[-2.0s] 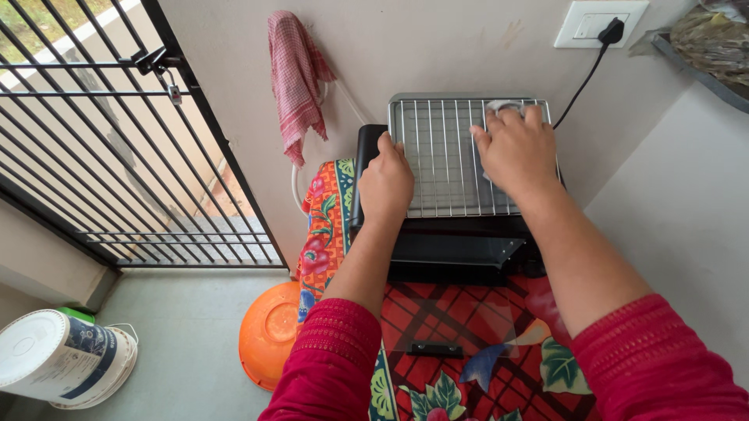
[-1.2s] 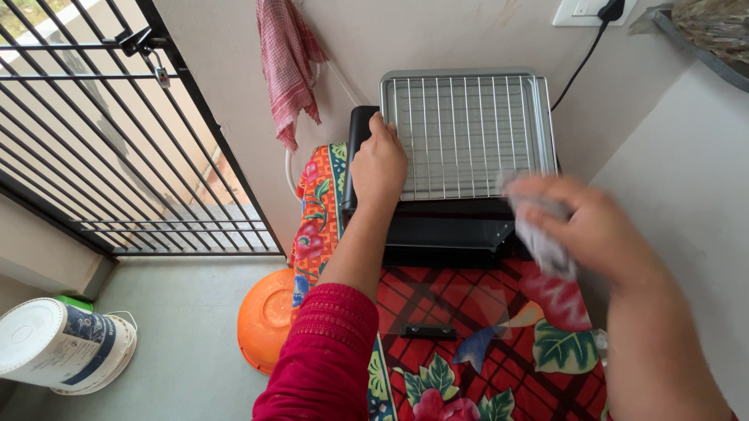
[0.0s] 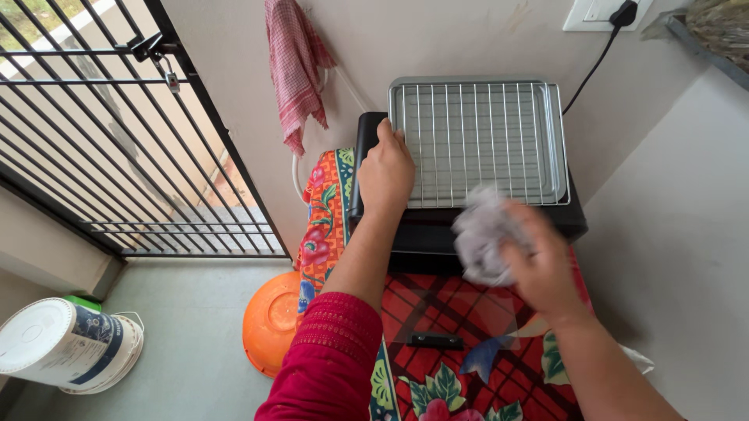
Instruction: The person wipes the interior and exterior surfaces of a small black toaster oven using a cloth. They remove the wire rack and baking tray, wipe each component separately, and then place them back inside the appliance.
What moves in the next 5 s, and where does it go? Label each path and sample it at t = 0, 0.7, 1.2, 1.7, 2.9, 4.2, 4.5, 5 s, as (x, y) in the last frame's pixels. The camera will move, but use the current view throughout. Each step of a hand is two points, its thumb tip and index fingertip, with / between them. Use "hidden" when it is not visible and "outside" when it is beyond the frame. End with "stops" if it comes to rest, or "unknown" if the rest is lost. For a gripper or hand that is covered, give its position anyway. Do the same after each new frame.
light grey cleaning cloth: (487, 237) (538, 162) (477, 161) (475, 141) (447, 149) (411, 94) (487, 86) (513, 179)
metal wire rack: (477, 144) (478, 146) (480, 147) (487, 156) (481, 148) (485, 155) (474, 152) (478, 146)
right hand: (508, 241)/(507, 203) (539, 188)/(531, 166) (496, 166)/(510, 123) (434, 185)/(440, 152) (438, 184)/(429, 155) (417, 107)/(419, 78) (492, 102)/(497, 74) (516, 189)/(517, 159)

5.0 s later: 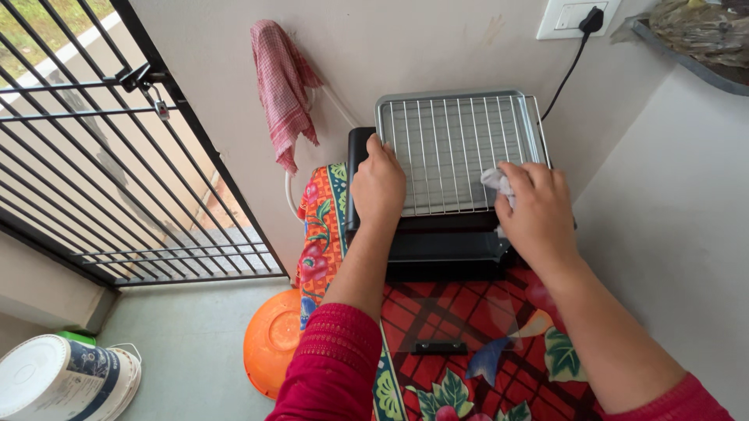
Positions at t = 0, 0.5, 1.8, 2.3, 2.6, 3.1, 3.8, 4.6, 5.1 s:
light grey cleaning cloth: (499, 184) (561, 204) (645, 300) (583, 371) (565, 352) (548, 329) (556, 318) (528, 289) (588, 306)
metal wire rack: (463, 156) (464, 155) hidden (527, 372) (491, 291) (480, 309) (447, 308) (259, 403) (259, 403)
grey metal baking tray: (459, 152) (460, 148) (401, 119) (410, 224) (447, 350) (434, 350) (451, 330) (429, 341) (410, 327)
left hand: (388, 146)/(374, 140) (388, 143)/(377, 137) (326, 149)/(324, 147) (311, 249)/(320, 241) (353, 318)/(358, 316) (344, 346)/(358, 343) (359, 331)/(372, 326) (348, 334)/(368, 334) (318, 331)/(345, 320)
right hand: (502, 194)/(500, 165) (547, 192)/(575, 199) (648, 250)/(609, 216) (565, 335)/(534, 322) (533, 307)/(512, 303) (522, 293)/(511, 291) (525, 278)/(505, 280) (517, 269)/(531, 281) (615, 323)/(635, 279)

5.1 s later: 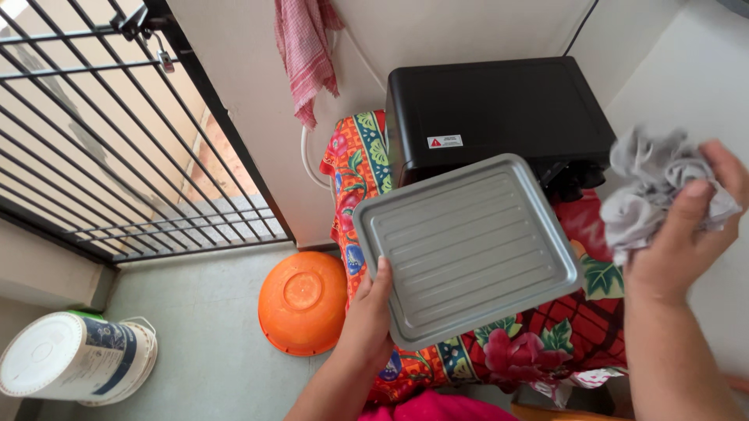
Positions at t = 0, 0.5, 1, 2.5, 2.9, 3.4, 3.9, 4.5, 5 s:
light grey cleaning cloth: (655, 189) (401, 208) (446, 126) (361, 166) (326, 206) (385, 289) (441, 247) (445, 148) (502, 140)
grey metal baking tray: (465, 250) (446, 233) (358, 226) (421, 207) (416, 202) (408, 191) (399, 188) (433, 202) (445, 209)
left hand: (379, 263)/(396, 256) (350, 240)/(373, 229) (265, 239)/(290, 225) (330, 202)/(369, 195) (308, 202)/(359, 193) (310, 202)/(344, 190) (307, 204)/(335, 185) (343, 212)/(368, 194) (363, 216)/(384, 197)
right hand: (690, 193)/(695, 161) (424, 239)/(404, 208) (462, 160)/(447, 134) (361, 196)/(355, 150) (340, 237)/(308, 175) (390, 300)/(364, 281) (450, 252)/(428, 235) (438, 165)/(449, 116) (487, 170)/(494, 129)

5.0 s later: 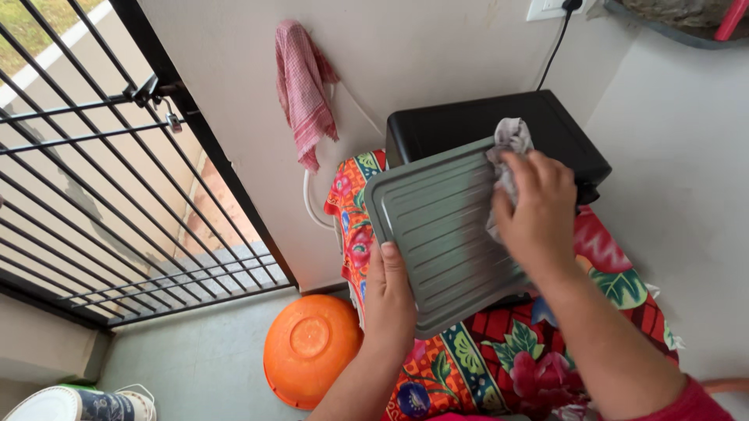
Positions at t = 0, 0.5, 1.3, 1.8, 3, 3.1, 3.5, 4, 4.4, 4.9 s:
light grey cleaning cloth: (507, 166) (504, 155) (580, 182) (555, 141) (445, 134) (476, 128) (412, 159) (383, 172) (381, 250) (469, 212)
grey metal baking tray: (462, 234) (446, 223) (449, 182) (403, 188) (438, 218) (445, 213) (464, 224) (466, 226) (427, 182) (393, 181)
left hand: (386, 248)/(402, 228) (373, 236)/(395, 223) (331, 171)/(372, 159) (326, 205)/(366, 185) (366, 224)/(419, 212) (369, 222)/(424, 211) (387, 232)/(438, 225) (362, 228)/(436, 210) (328, 214)/(384, 207) (302, 217)/(348, 185)
right hand: (495, 194)/(498, 156) (496, 180)/(505, 136) (573, 187)/(567, 182) (602, 102)/(570, 85) (454, 157)/(446, 112) (473, 144)/(474, 101) (424, 188)/(406, 134) (403, 227)/(378, 183) (397, 308)/(373, 263) (480, 236)/(469, 213)

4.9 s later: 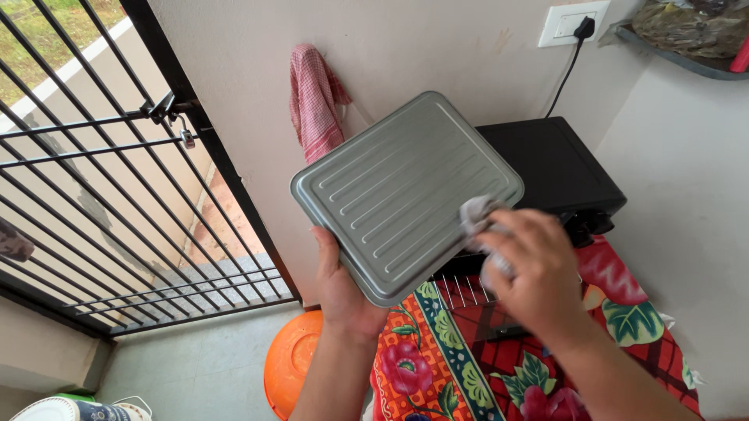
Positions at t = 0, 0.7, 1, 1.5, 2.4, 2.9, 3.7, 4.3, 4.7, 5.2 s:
light grey cleaning cloth: (483, 232) (440, 274) (528, 212) (560, 165) (472, 173) (455, 152) (421, 245) (458, 205) (477, 153) (453, 175)
grey metal baking tray: (407, 196) (392, 192) (394, 193) (448, 235) (456, 254) (447, 229) (426, 196) (461, 231) (473, 218) (496, 163)
left hand: (314, 229)/(362, 198) (312, 244)/(352, 206) (304, 246)/(349, 207) (339, 263)/(400, 245) (384, 257)/(432, 253) (373, 223)/(424, 216) (333, 213)/(389, 203) (368, 229)/(414, 213) (384, 202)/(427, 182) (412, 164)/(443, 152)
right hand: (495, 256)/(484, 233) (451, 306)/(437, 279) (527, 237)/(518, 204) (563, 183)/(546, 142) (488, 193)/(471, 166) (463, 176)/(446, 140) (397, 291)/(376, 254) (423, 221)/(398, 202) (534, 107)/(554, 64) (458, 203)/(445, 173)

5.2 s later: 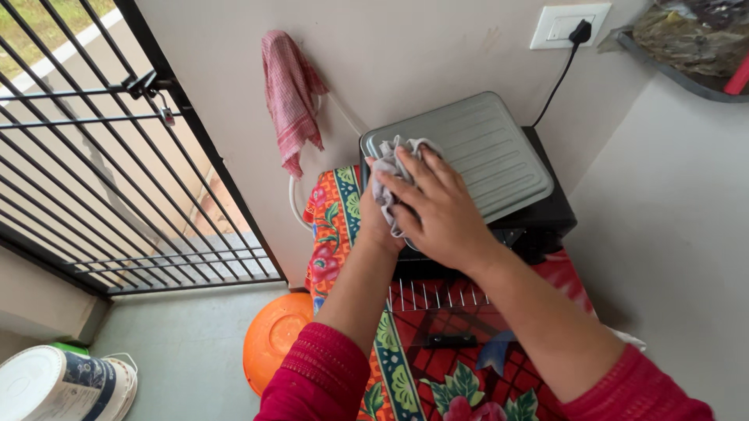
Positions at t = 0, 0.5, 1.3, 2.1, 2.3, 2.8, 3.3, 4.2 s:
light grey cleaning cloth: (393, 178) (486, 127) (511, 151) (440, 205) (478, 178) (444, 141) (397, 133) (523, 154)
right hand: (397, 207)/(384, 175) (486, 134)/(490, 105) (513, 161)/(508, 131) (446, 245)/(432, 219) (483, 195)/(471, 173) (443, 154)/(436, 132) (392, 138)/(390, 127) (515, 154)/(522, 145)

